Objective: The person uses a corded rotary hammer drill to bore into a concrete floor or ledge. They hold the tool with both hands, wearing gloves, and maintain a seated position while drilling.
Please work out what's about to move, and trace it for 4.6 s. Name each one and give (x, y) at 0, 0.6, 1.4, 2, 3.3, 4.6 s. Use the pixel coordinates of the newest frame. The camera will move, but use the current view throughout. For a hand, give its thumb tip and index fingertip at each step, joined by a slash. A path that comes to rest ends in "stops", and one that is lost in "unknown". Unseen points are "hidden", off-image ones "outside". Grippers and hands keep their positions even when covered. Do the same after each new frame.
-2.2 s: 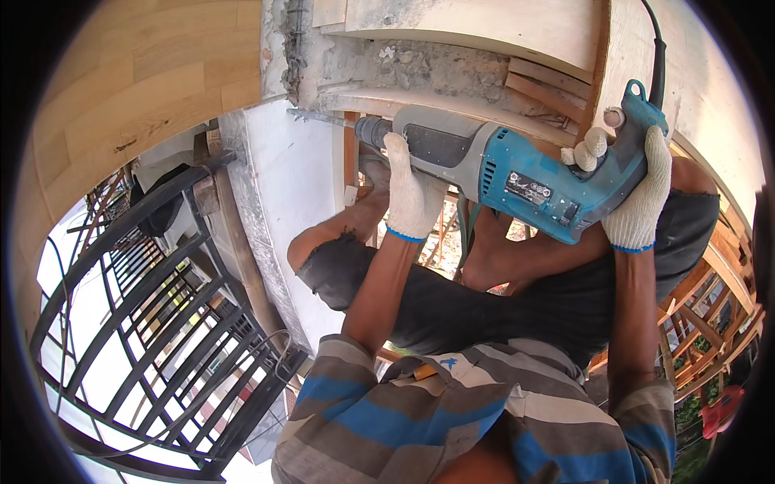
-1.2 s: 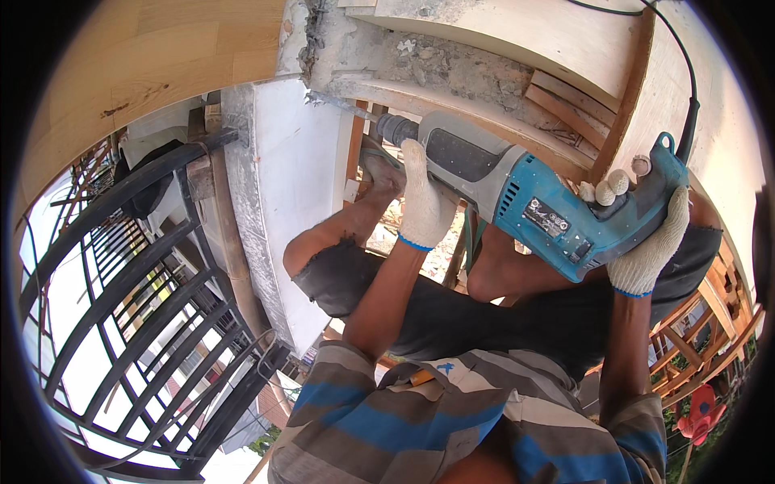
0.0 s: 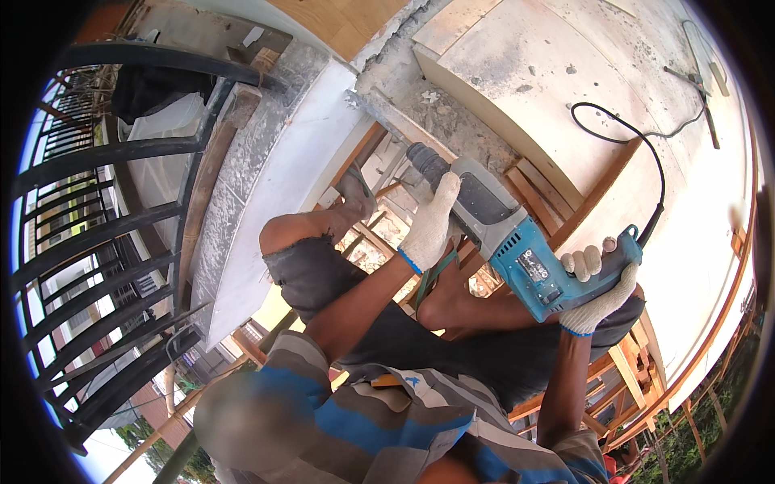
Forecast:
teal and grey corded rotary hammer drill: (518, 248) (498, 230) (476, 212) (449, 192) (476, 258) (475, 277)
left hand: (446, 175)/(463, 173) (406, 156)/(440, 152) (363, 142)/(415, 134) (362, 128)/(427, 128) (392, 186)/(426, 183) (401, 196)/(433, 190)
right hand: (637, 261)/(611, 244) (647, 267)/(610, 238) (682, 259)/(608, 194) (544, 254)/(543, 177) (596, 292)/(566, 263) (603, 322)/(574, 296)

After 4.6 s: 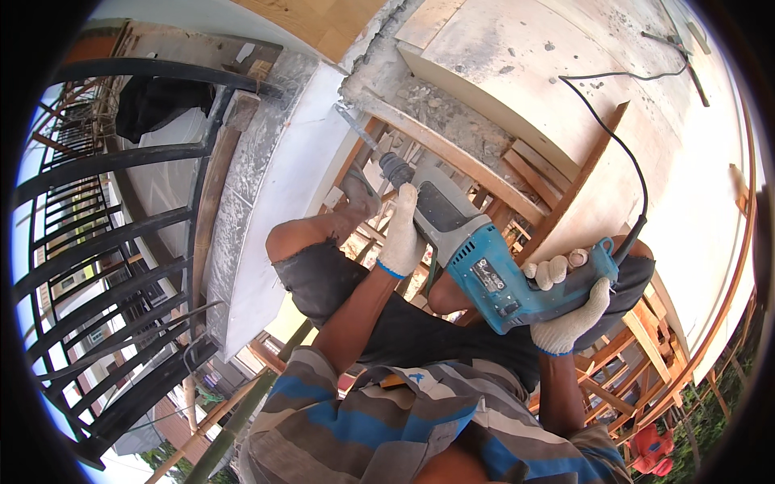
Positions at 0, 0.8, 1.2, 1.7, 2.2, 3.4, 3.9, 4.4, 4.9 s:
teal and grey corded rotary hammer drill: (478, 254) (485, 235) (418, 214) (479, 246) (492, 243) (430, 211) (478, 254) (454, 220) (494, 225)
left hand: (399, 185)/(430, 179) (400, 175)/(428, 169) (350, 152)/(399, 149) (408, 186)/(433, 180) (418, 184)/(442, 180) (358, 157)/(398, 155) (400, 195)/(431, 189) (382, 164)/(414, 159) (417, 171)/(440, 165)
right hand: (611, 283)/(579, 261) (614, 248)/(582, 237) (520, 288)/(495, 240) (610, 264)/(576, 243) (615, 252)/(585, 234) (554, 258)/(520, 226) (612, 284)/(578, 264) (582, 246)/(549, 230) (619, 230)/(587, 218)

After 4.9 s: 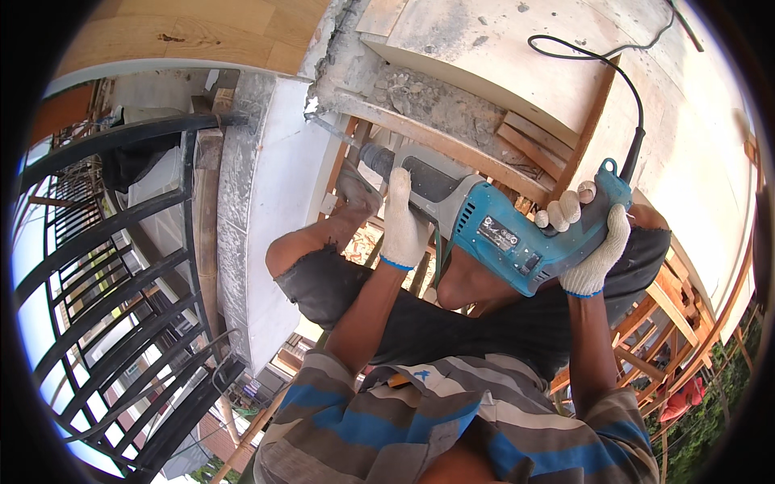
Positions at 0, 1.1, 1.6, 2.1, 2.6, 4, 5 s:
teal and grey corded rotary hammer drill: (484, 218) (436, 222) (425, 209) (476, 187) (435, 155) (459, 243) (390, 228)
left hand: (395, 171)/(422, 157) (322, 185)/(361, 162) (337, 160)/(381, 149) (352, 152)/(405, 124) (324, 137)/(385, 108) (375, 187)/(409, 175) (323, 168)/(368, 158)
right hand: (624, 208)/(586, 197) (590, 263)/(547, 221) (538, 242)/(509, 219) (671, 117)/(609, 118) (688, 96)/(555, 25) (594, 248)/(555, 239) (478, 285)/(466, 255)

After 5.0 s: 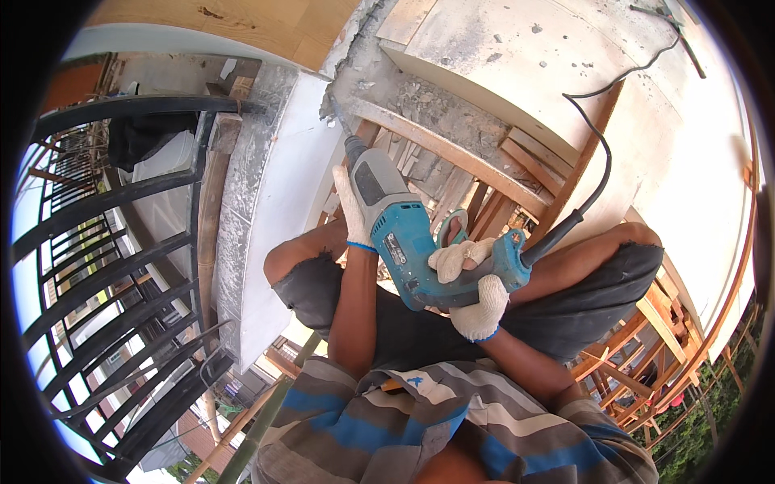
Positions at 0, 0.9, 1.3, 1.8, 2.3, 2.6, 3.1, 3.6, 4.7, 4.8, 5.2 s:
teal and grey corded rotary hammer drill: (400, 232) (463, 257) (447, 252) (442, 248) (425, 232) (464, 272) (473, 272) (456, 259) (449, 252) (445, 251) (412, 234)
left hand: (335, 170)/(379, 164) (391, 203)/(415, 193) (378, 196)/(408, 188) (364, 191)/(399, 182) (363, 168)/(407, 166) (396, 204)/(422, 196) (405, 209)/(430, 202) (386, 201)/(411, 195) (378, 191)/(402, 188) (373, 186)/(402, 184) (352, 160)/(398, 160)
right hand: (485, 289)/(473, 261) (582, 265)/(553, 258) (570, 270)/(540, 261) (563, 273)/(533, 261) (521, 274)/(500, 238) (580, 294)/(554, 279) (589, 286)/(560, 278) (570, 267)/(541, 263) (567, 261)/(535, 261) (562, 262)/(529, 261) (492, 303)/(477, 259)

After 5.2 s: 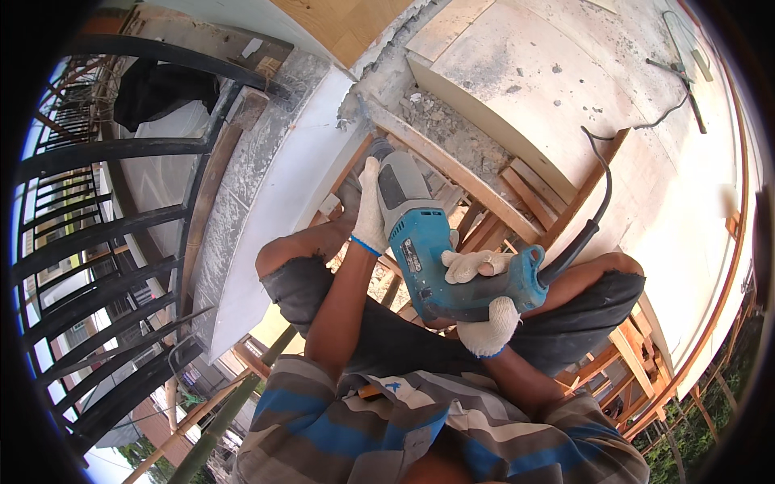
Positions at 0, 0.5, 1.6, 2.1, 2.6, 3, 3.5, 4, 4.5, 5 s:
teal and grey corded rotary hammer drill: (419, 237) (464, 287) (452, 255) (419, 236) (465, 235) (457, 200) (432, 222) (404, 239) (375, 262) (354, 269)
left hand: (365, 157)/(409, 165) (400, 210)/(426, 203) (388, 187)/(409, 185) (360, 158)/(402, 163) (390, 174)/(424, 168) (367, 151)/(415, 142) (348, 166)/(396, 157) (333, 175)/(380, 168) (324, 191)/(364, 190) (316, 198)/(357, 197)
right hand: (498, 309)/(484, 267) (579, 317)/(554, 301) (565, 276)/(537, 268) (506, 296)/(496, 263) (589, 239)/(560, 237) (587, 168)/(560, 171) (510, 229)/(505, 206) (435, 307)/(449, 278) (360, 365)/(382, 323) (324, 384)/(331, 346)

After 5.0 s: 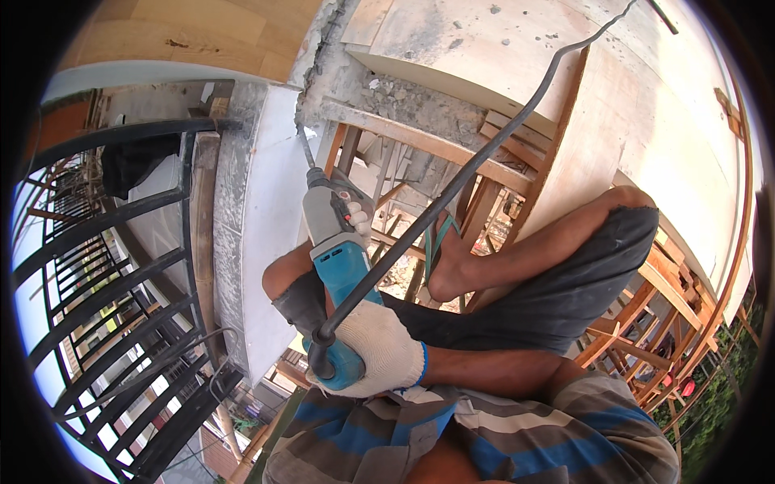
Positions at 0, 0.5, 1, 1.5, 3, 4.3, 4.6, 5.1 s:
teal and grey corded rotary hammer drill: (341, 266) (361, 256) (382, 248) (394, 242) (350, 267) (341, 266) (364, 250) (380, 255)
left hand: (300, 209)/(337, 197) (308, 199)/(348, 187) (326, 223)/(391, 196) (334, 220)/(391, 203) (316, 256)/(363, 231) (308, 298)/(339, 264) (314, 240)/(360, 223) (328, 235)/(389, 220)
right hand: (324, 380)/(322, 342) (356, 357)/(357, 309) (477, 260)/(462, 252) (449, 368)/(448, 339) (402, 329)/(397, 299) (390, 317)/(380, 283) (424, 301)/(403, 263) (442, 303)/(435, 272)

